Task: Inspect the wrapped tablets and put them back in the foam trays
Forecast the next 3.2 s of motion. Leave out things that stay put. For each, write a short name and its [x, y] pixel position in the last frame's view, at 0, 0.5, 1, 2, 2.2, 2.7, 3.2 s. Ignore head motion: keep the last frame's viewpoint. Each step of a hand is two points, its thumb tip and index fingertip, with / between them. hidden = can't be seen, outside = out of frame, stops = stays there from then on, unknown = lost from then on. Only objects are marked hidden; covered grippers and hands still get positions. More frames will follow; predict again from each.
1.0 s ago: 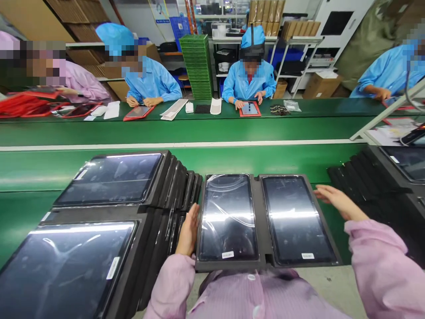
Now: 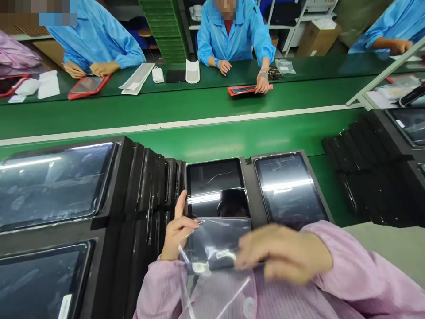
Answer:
left hand: [195, 222]/[195, 230] [194, 177]/[184, 160] [194, 175]/[184, 162] [265, 230]/[275, 236] [259, 216]/[266, 197] [249, 192]/[263, 177] [259, 231]/[276, 240]
right hand: [254, 276]/[240, 274] [230, 211]/[234, 214] [236, 239]/[232, 233] unknown

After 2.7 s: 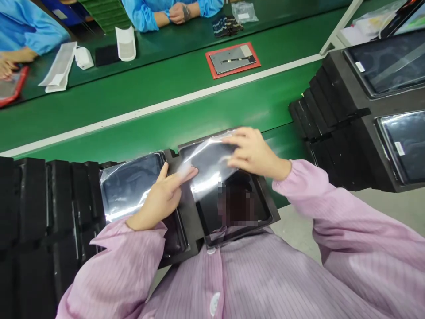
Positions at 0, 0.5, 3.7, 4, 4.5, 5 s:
gray tablet in clear plastic wrap: [141, 208] [141, 208] [49, 267] hidden hidden [83, 251]
gray tablet in clear plastic wrap: [226, 186] [226, 186] [36, 308] hidden hidden [81, 272]
left hand: [180, 190]/[196, 169] [190, 232]/[211, 237] unknown
right hand: [227, 157]/[234, 163] [256, 159]/[250, 170] unknown

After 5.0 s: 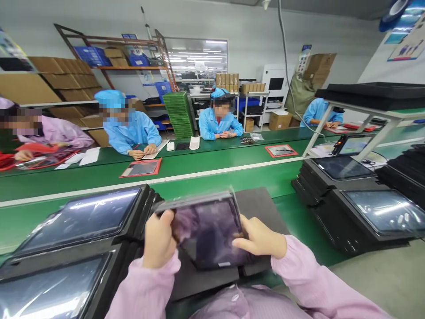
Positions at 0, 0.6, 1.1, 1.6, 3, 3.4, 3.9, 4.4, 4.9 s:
gray tablet in clear plastic wrap: [201, 229] [220, 240] [215, 238] [214, 240] [217, 235] [219, 242] [213, 216] [210, 214] [226, 246]
gray tablet in clear plastic wrap: [205, 235] [228, 238] [222, 236] [220, 238] [223, 233] [227, 240] [220, 214] [218, 210] [233, 244]
left hand: [176, 205]/[177, 210] [212, 194]/[212, 187] [209, 196]/[207, 188] [208, 197]/[206, 189] [206, 235]/[208, 208] [198, 182]/[211, 175] [195, 172]/[209, 170] [198, 209]/[198, 184] [209, 197]/[212, 182]
right hand: [232, 240]/[224, 216] [216, 201]/[216, 200] [211, 194]/[210, 189] [209, 196]/[209, 190] [224, 222]/[216, 206] [210, 187]/[205, 178] [204, 179]/[201, 173] [214, 201]/[212, 177] [222, 196]/[217, 184]

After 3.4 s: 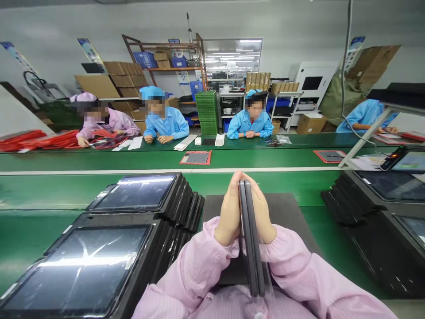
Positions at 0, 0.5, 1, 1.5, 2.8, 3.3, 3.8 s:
gray tablet in clear plastic wrap: [248, 237] [242, 211] [241, 208] [253, 243] hidden hidden hidden
gray tablet in clear plastic wrap: [256, 237] [249, 210] [250, 206] [261, 243] [251, 194] [244, 223] [248, 223]
left hand: [233, 175]/[243, 171] [230, 166]/[241, 166] [232, 201]/[232, 177] [240, 192]/[242, 179] [220, 213]/[238, 206] [238, 241]/[239, 227] [236, 248]/[236, 233]
right hand: [243, 183]/[237, 173] [236, 174]/[232, 168] [245, 197]/[245, 174] [253, 193]/[247, 181] [272, 193]/[276, 197] [259, 212]/[268, 228] [252, 244]/[255, 265]

